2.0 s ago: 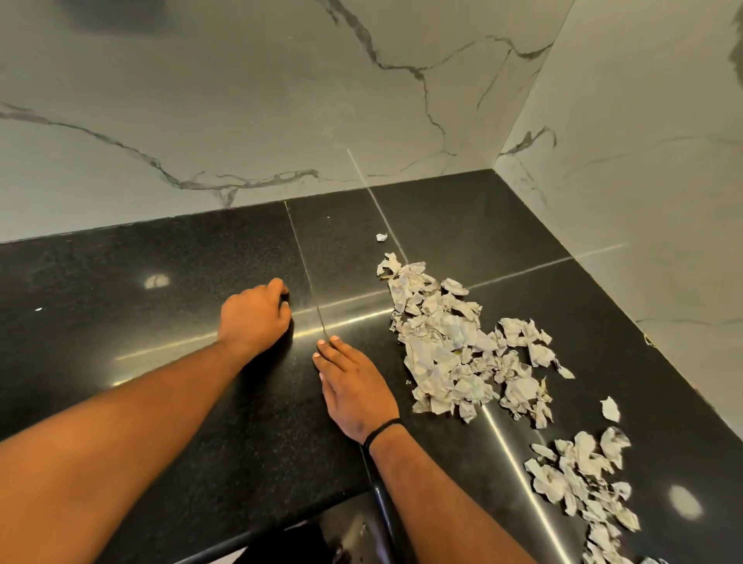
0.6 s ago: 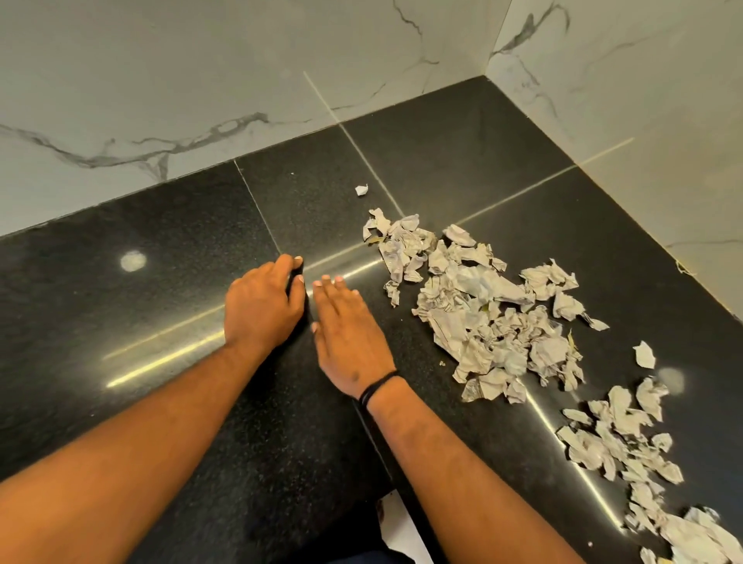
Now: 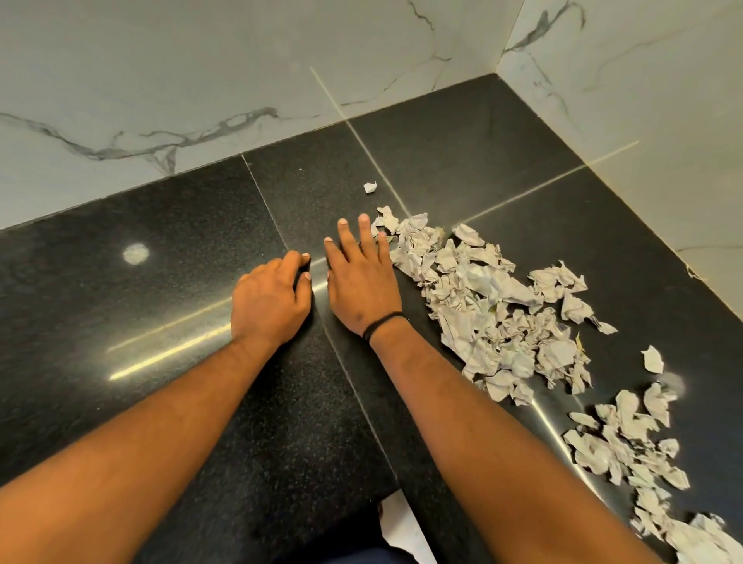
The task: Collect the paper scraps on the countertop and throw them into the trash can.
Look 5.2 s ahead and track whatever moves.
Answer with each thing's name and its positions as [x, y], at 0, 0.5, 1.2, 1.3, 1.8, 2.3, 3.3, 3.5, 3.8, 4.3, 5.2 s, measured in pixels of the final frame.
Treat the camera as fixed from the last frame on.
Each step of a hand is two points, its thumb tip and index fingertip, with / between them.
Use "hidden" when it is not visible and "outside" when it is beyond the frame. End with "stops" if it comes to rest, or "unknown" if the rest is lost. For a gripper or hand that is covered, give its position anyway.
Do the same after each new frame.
pile of crumpled paper scraps: [517, 337] [537, 343] [533, 341] [533, 341] [541, 339] [545, 345] [553, 374] [563, 377] [565, 381] [592, 380] [604, 388]
small white paper scrap: [370, 187] [370, 187] [370, 187] [370, 187] [405, 209] [442, 232] [442, 232] [442, 232] [442, 232] [442, 232] hidden
left hand: [304, 272]/[300, 262] [304, 272]/[301, 263] [304, 273]/[301, 264] [304, 274]/[300, 266] [303, 273]/[300, 265] [303, 273]/[297, 269] [301, 275]/[295, 271] [300, 275]/[296, 269] [301, 273]/[295, 269] [384, 268]/[388, 260] [385, 267]/[385, 262]
right hand: [334, 269]/[334, 238] [375, 279]/[378, 238] [361, 243]/[365, 199] [335, 229]/[338, 192] [391, 242]/[421, 214] [404, 273]/[427, 246] [378, 364]/[391, 324] [423, 353]/[440, 318] [403, 370]/[415, 331] [417, 359]/[423, 318] [414, 272]/[442, 241]

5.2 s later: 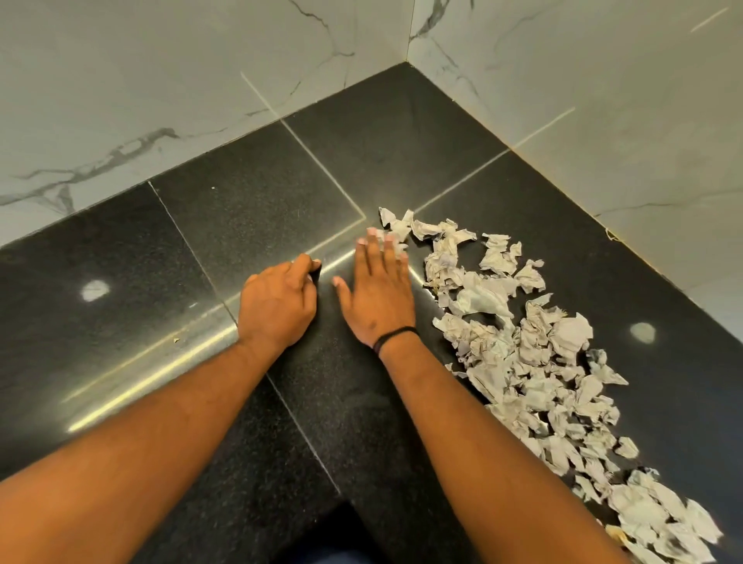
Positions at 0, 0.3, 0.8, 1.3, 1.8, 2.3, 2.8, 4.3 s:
pile of crumpled paper scraps: [528, 366] [534, 368] [549, 352] [561, 403] [570, 417] [567, 409] [580, 422] [586, 400]
left hand: [307, 277]/[310, 272] [306, 276]/[308, 272] [305, 274]/[308, 271] [305, 273]/[309, 270] [305, 275]/[309, 272] [303, 274]/[307, 272] [371, 265]/[371, 250] [407, 273]/[403, 253]
right hand: [340, 277]/[366, 241] [385, 317]/[417, 282] [400, 246]/[419, 222] [367, 290]/[382, 257] [389, 317]/[406, 285] [443, 340]/[458, 312] [424, 366]/[428, 340] [436, 344]/[446, 307]

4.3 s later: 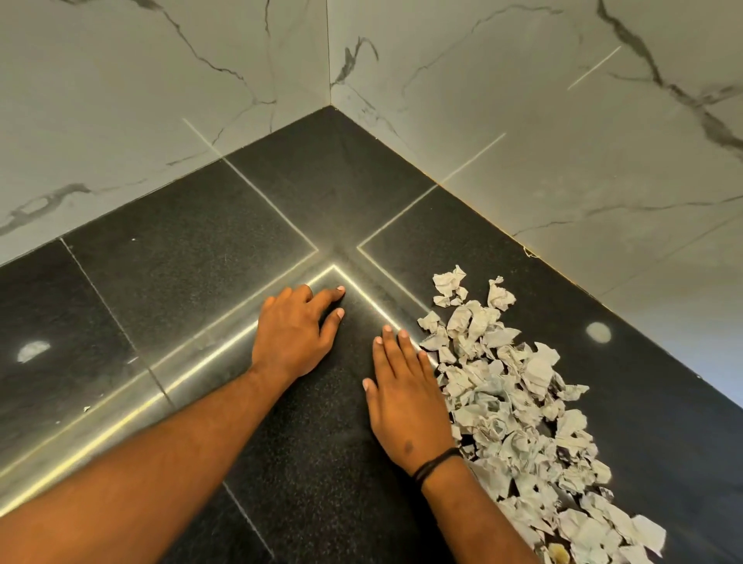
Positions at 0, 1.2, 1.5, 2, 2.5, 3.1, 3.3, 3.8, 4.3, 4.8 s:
pile of crumpled paper scraps: [511, 419] [523, 428] [527, 456] [510, 456] [530, 466] [547, 467] [565, 468] [563, 481] [566, 485] [570, 488]
right hand: [369, 378]/[379, 338] [429, 297]/[457, 273] [453, 333]/[464, 325] [486, 343]/[495, 341] [381, 374]/[395, 336] [416, 340]/[455, 312] [441, 344]/[475, 321] [415, 388]/[444, 354] [382, 445]/[398, 399] [393, 489]/[405, 441]

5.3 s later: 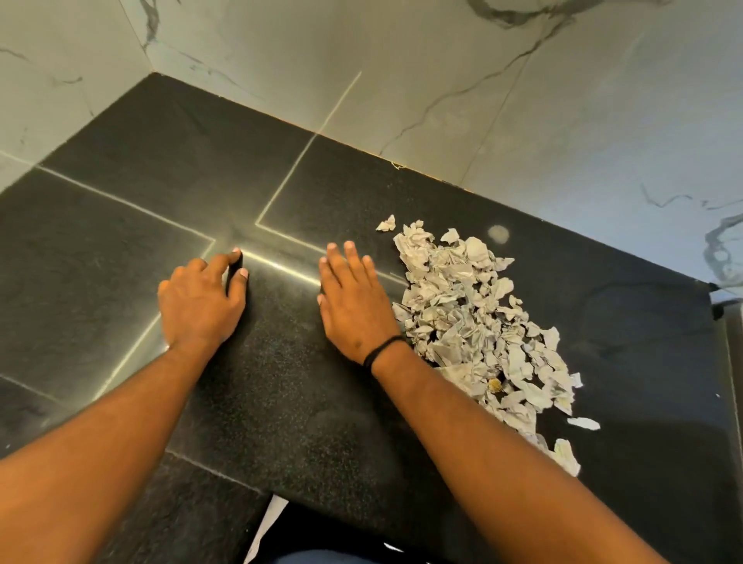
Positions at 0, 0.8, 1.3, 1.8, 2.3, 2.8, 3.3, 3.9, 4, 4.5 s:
pile of crumpled paper scraps: [470, 326] [490, 321] [498, 345] [502, 332] [493, 338] [493, 337] [497, 339] [516, 349] [510, 346] [494, 341]
left hand: [239, 269]/[230, 255] [238, 270]/[230, 255] [253, 277]/[252, 268] [468, 418]/[460, 371] [462, 428]/[460, 385] [471, 432]/[461, 384] [473, 430]/[460, 382] [470, 424]/[456, 379] [471, 425]/[457, 379] [441, 377]/[421, 344]
right hand: [323, 293]/[329, 257] [377, 255]/[404, 230] [420, 263]/[442, 240] [489, 391]/[517, 355] [476, 412]/[519, 377] [514, 430]/[562, 408] [543, 435]/[600, 426] [538, 460]/[589, 418] [514, 473]/[557, 425] [539, 331]/[562, 302]

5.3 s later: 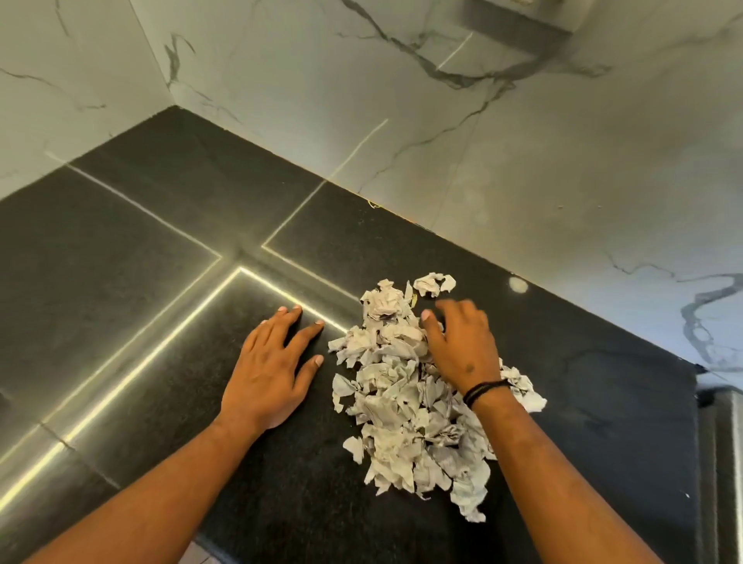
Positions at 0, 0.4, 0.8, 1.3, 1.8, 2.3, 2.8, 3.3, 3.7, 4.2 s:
pile of crumpled paper scraps: [416, 395] [413, 399] [413, 399] [423, 412] [441, 409] [450, 408] [438, 413] [438, 411] [443, 421] [440, 424]
left hand: [317, 356]/[316, 323] [318, 355]/[316, 323] [318, 355]/[315, 324] [317, 353]/[304, 309] [303, 353]/[302, 310] [302, 355]/[305, 322] stops
right hand: [428, 312]/[435, 310] [415, 286]/[412, 292] [363, 275]/[374, 266] [345, 324]/[344, 318] [354, 383]/[360, 385] [354, 449]/[352, 421] [443, 296]/[466, 290] [346, 320]/[363, 295] [422, 314]/[428, 309] [483, 353]/[483, 347]

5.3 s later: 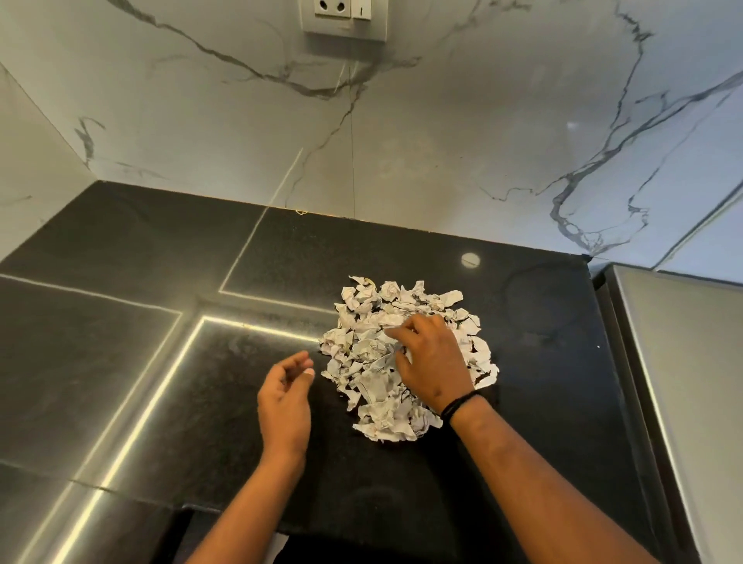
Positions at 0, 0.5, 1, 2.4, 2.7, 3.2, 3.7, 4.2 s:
pile of crumpled paper scraps: [401, 355] [402, 352] [401, 349] [424, 356] [424, 356] [415, 343] [426, 346] [426, 346]
handful of crumpled paper scraps: hidden hidden [401, 356] [385, 406] [378, 408] [382, 408] [409, 406] [401, 407]
left hand: [309, 373]/[308, 355] [332, 393]/[344, 387] [333, 377]/[355, 386] [358, 392]/[379, 379] [358, 390]/[380, 377] [365, 390]/[387, 379] [385, 380]/[416, 366] [385, 384]/[407, 373]
right hand: [396, 350]/[390, 334] [388, 343]/[389, 323] [399, 350]/[399, 347] [410, 388]/[409, 383] [455, 360]/[432, 352] [444, 386]/[440, 381] [415, 398]/[415, 373] [469, 442]/[457, 420]

